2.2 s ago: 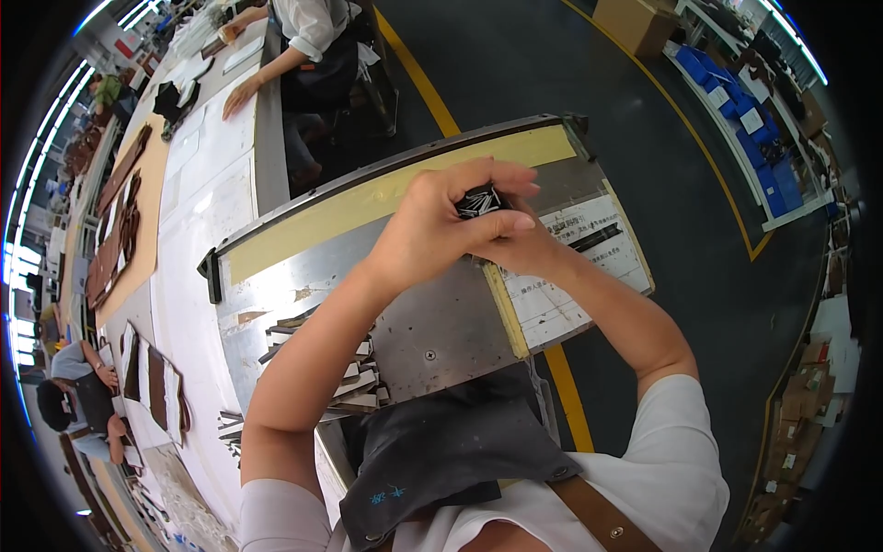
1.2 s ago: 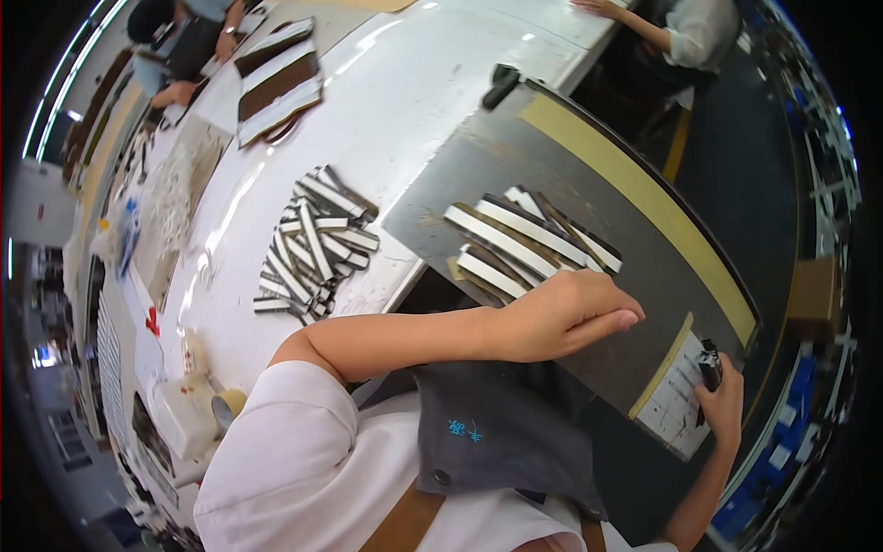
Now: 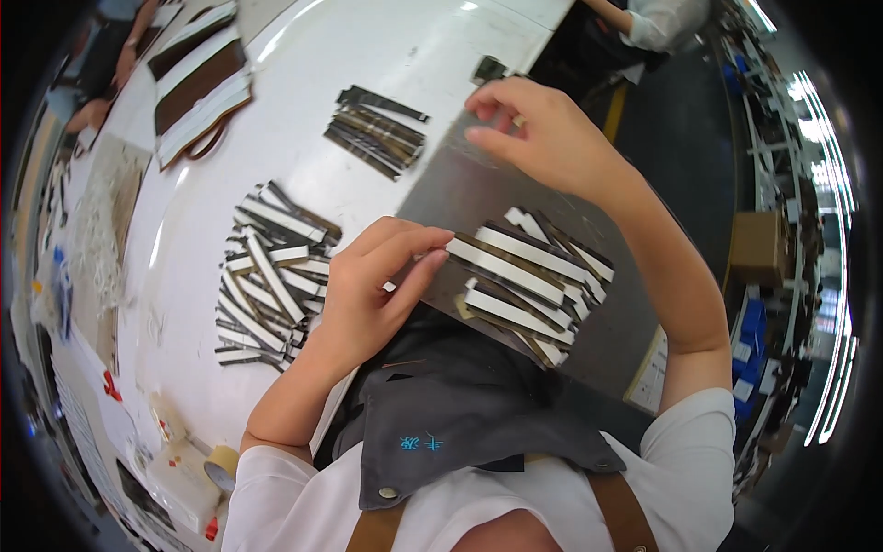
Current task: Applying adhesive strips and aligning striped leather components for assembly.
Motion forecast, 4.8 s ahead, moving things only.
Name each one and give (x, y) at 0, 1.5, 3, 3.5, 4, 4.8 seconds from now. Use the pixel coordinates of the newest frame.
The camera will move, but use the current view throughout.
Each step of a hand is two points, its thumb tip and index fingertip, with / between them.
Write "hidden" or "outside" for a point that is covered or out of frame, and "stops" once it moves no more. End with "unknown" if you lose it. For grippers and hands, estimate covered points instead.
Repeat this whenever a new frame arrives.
plaid strip with white backing: hidden (609, 244) (643, 201) (642, 206) (639, 220) (641, 198)
left hand: (438, 259)/(446, 238) (558, 249)/(605, 242) (611, 248)/(629, 203) (608, 254)/(627, 210) (610, 274)/(622, 252) (611, 255)/(629, 209)
right hand: (473, 138)/(480, 115) (610, 246)/(600, 245) (622, 248)/(636, 221) (624, 248)/(642, 222) (622, 256)/(633, 224) (618, 248)/(636, 220)

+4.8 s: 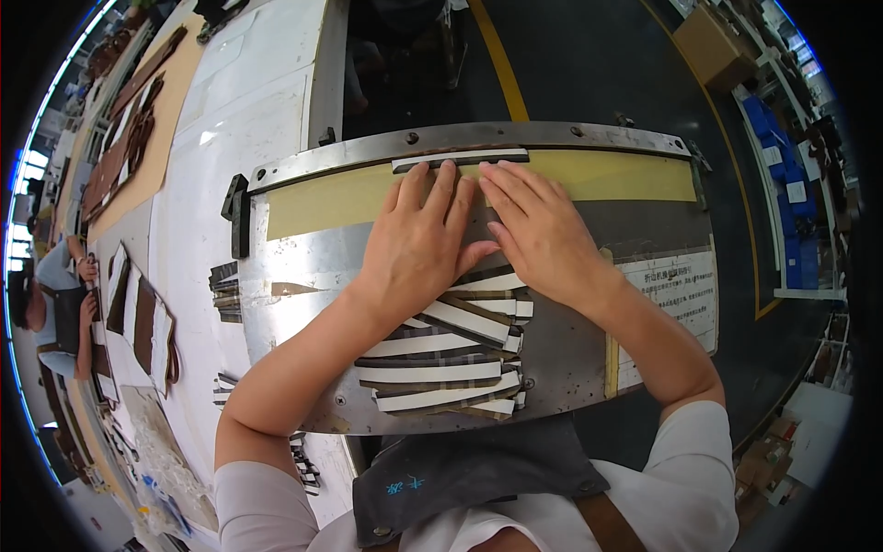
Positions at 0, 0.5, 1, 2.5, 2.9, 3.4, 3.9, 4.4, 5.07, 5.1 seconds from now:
plaid strip with white backing: (459, 160) (465, 167) (472, 176) (456, 170) (489, 179) (609, 256) stops
plaid strip with white backing: hidden hidden hidden hidden (466, 315) (470, 309) (459, 168) (444, 163) stops
left hand: (486, 243)/(466, 178) (474, 241)/(468, 182) (469, 233)/(460, 186) (475, 244)/(455, 187) (465, 238)/(466, 196) (439, 308)/(455, 281) (427, 204)/(439, 170) (465, 221)/(443, 167) (463, 239)/(443, 180) (462, 240)/(442, 181)
right hand: (494, 226)/(487, 180) (526, 180)/(525, 156) (532, 176)/(531, 167) (487, 231)/(479, 185) (523, 231)/(516, 185) (489, 340)/(473, 289) (518, 179)/(495, 148) (480, 217)/(470, 176) (477, 223)/(467, 180) (477, 223)/(467, 181)

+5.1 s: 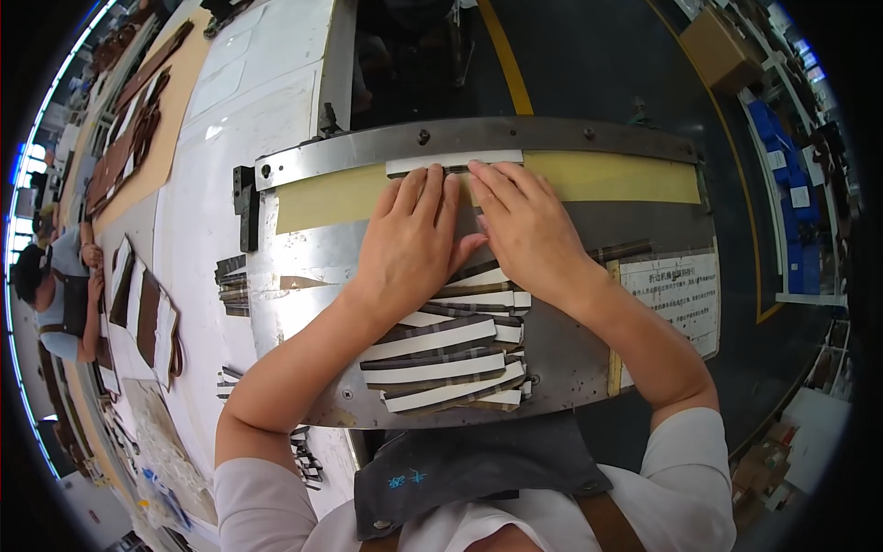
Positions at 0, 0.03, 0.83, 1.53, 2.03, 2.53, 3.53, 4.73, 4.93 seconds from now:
plaid strip with white backing: (454, 164) (454, 165) (466, 181) (462, 158) (464, 167) (549, 224) (593, 240) stops
plaid strip with white backing: hidden hidden hidden hidden hidden hidden (354, 186) (453, 157) (453, 159)
left hand: (471, 235)/(452, 176) (470, 236)/(451, 177) (467, 240)/(458, 205) (483, 239)/(463, 173) (482, 243)/(461, 180) (452, 275)/(460, 242) (343, 170)/(342, 170) (468, 227)/(458, 169) (471, 233)/(461, 173)
right hand: (485, 220)/(476, 177) (485, 220)/(476, 178) (501, 223)/(486, 186) (493, 218)/(484, 173) (493, 221)/(480, 174) (587, 261)/(571, 234) (482, 318)/(477, 284) (492, 217)/(480, 176) (488, 220)/(480, 176)

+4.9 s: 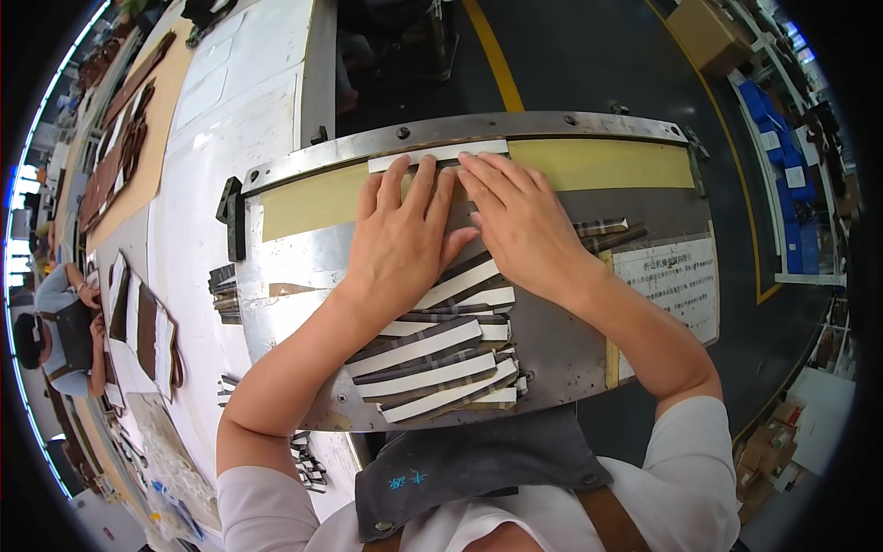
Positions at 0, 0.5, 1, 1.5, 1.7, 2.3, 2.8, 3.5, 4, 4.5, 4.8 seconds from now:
plaid strip with white backing: (585, 229) (585, 229) (585, 229) (585, 229) (585, 229) (585, 229) (585, 229) (585, 229) (564, 230) (651, 215) (604, 272)
plaid strip with white backing: (439, 155) (441, 164) (445, 186) (448, 181) (435, 156) (435, 156) (436, 162) (434, 165) (433, 180) (558, 235) (558, 235)
left hand: (461, 229)/(447, 168) (465, 237)/(445, 177) (483, 255)/(466, 230) (427, 224)/(430, 195) (447, 214)/(432, 172) (467, 234)/(444, 174) (469, 241)/(443, 180) (404, 200)/(404, 169) (393, 196)/(392, 180) (542, 230)/(546, 179) (509, 280)/(506, 273)
right hand: (477, 215)/(467, 170) (478, 220)/(471, 177) (495, 215)/(465, 178) (481, 227)/(472, 187) (474, 218)/(470, 176) (473, 225)/(465, 174) (473, 225)/(467, 176) (559, 180)/(554, 143) (583, 240)/(588, 225) (658, 234)/(659, 230) (593, 251)/(587, 217)

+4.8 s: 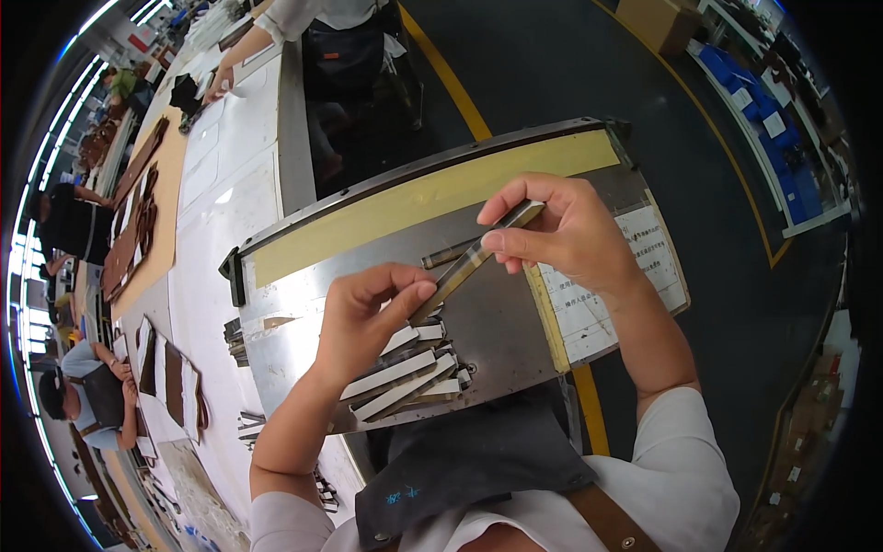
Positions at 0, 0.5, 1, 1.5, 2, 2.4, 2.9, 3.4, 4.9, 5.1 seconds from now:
plaid strip with white backing: (473, 258) (424, 288) (429, 298) (449, 308) (478, 306) (540, 267) stops
plaid strip with white backing: (462, 251) (462, 251) (462, 251) (462, 251) (462, 251) (462, 251) (510, 241) (535, 239) stops
plaid strip with white backing: hidden hidden hidden hidden (390, 298) (390, 298) (390, 298) (387, 313) (291, 315) (375, 276)
left hand: (429, 288)/(433, 285) (409, 310)/(410, 308) (413, 303)/(412, 295) (428, 336)/(427, 334) (413, 343)/(410, 355) (371, 314)/(370, 304) (362, 323)/(358, 300) (403, 359)/(393, 339) (288, 315)/(291, 311) (373, 273)/(366, 265)
right hand: (487, 247)/(481, 221) (457, 290)/(446, 262) (446, 318)/(437, 295) (462, 291)/(466, 295) (544, 238)/(540, 270) (557, 240)/(553, 218) (510, 272)/(497, 242) (427, 347)/(405, 318) (426, 346)/(403, 308) (415, 250)/(404, 227)

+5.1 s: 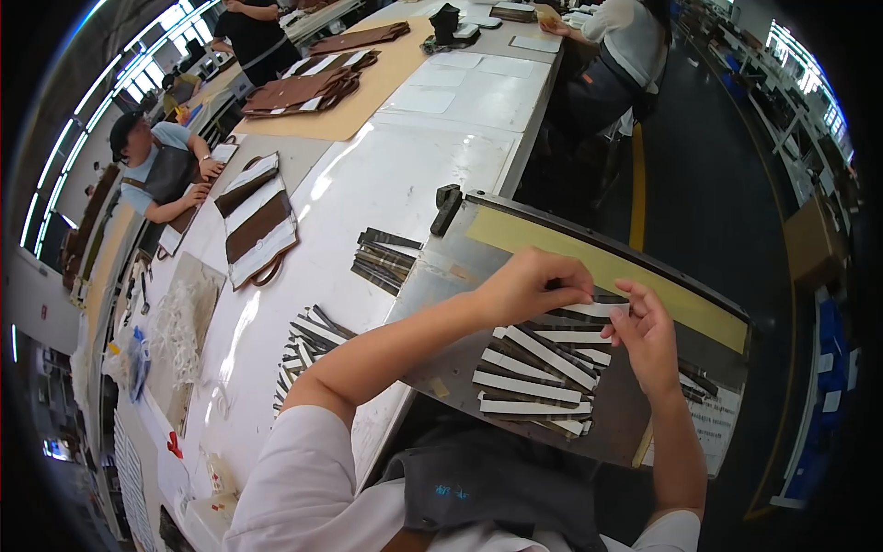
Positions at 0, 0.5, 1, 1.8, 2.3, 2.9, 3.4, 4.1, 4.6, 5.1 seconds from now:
plaid strip with white backing: (586, 306) (618, 280) (611, 271) (602, 255) (602, 258) (600, 262) (613, 291) (619, 298) (614, 286) (598, 254)
left hand: (582, 302)/(581, 293) (604, 320)/(608, 289) (595, 323)/(600, 280) (595, 312)/(597, 264) (596, 318)/(599, 268) (593, 322)/(595, 273) (599, 338)/(598, 318) (607, 337)/(615, 302) (587, 309)/(597, 279) (589, 307)/(596, 266)
right hand: (611, 310)/(611, 287) (645, 284)/(643, 276) (658, 283)/(652, 269) (605, 307)/(610, 275) (602, 309)/(609, 276) (605, 311)/(611, 280) (615, 316)/(610, 281) (623, 310)/(633, 294) (620, 312)/(635, 285) (601, 309)/(608, 278)

